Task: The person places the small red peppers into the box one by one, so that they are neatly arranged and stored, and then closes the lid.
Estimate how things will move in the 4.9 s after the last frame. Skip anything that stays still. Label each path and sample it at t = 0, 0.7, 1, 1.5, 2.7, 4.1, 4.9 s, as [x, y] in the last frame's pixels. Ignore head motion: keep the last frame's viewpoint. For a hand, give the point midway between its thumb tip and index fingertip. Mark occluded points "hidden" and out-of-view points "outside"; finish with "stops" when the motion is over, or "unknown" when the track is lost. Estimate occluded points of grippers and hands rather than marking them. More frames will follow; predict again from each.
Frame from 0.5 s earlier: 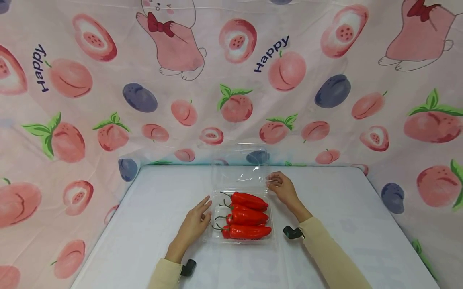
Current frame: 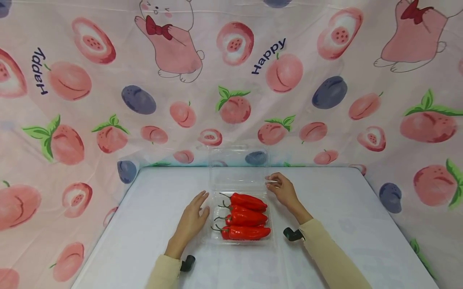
left hand: [211, 200] [204, 176] [204, 166] [206, 159] [204, 164] [202, 177] [205, 187]
right hand: [269, 183] [270, 184] [269, 185] [270, 185] [278, 163] [277, 175] [276, 188]

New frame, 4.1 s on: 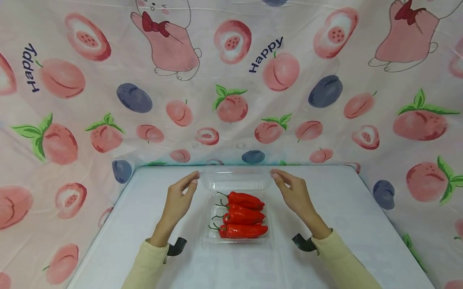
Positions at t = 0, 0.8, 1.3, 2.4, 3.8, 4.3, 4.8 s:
clear plastic clamshell box: [237, 204] [237, 208] [238, 206] [244, 196] stops
left hand: [199, 176] [202, 186] [205, 189] [214, 197] [215, 207] stops
right hand: [274, 173] [274, 186] [274, 189] [277, 198] [276, 207] stops

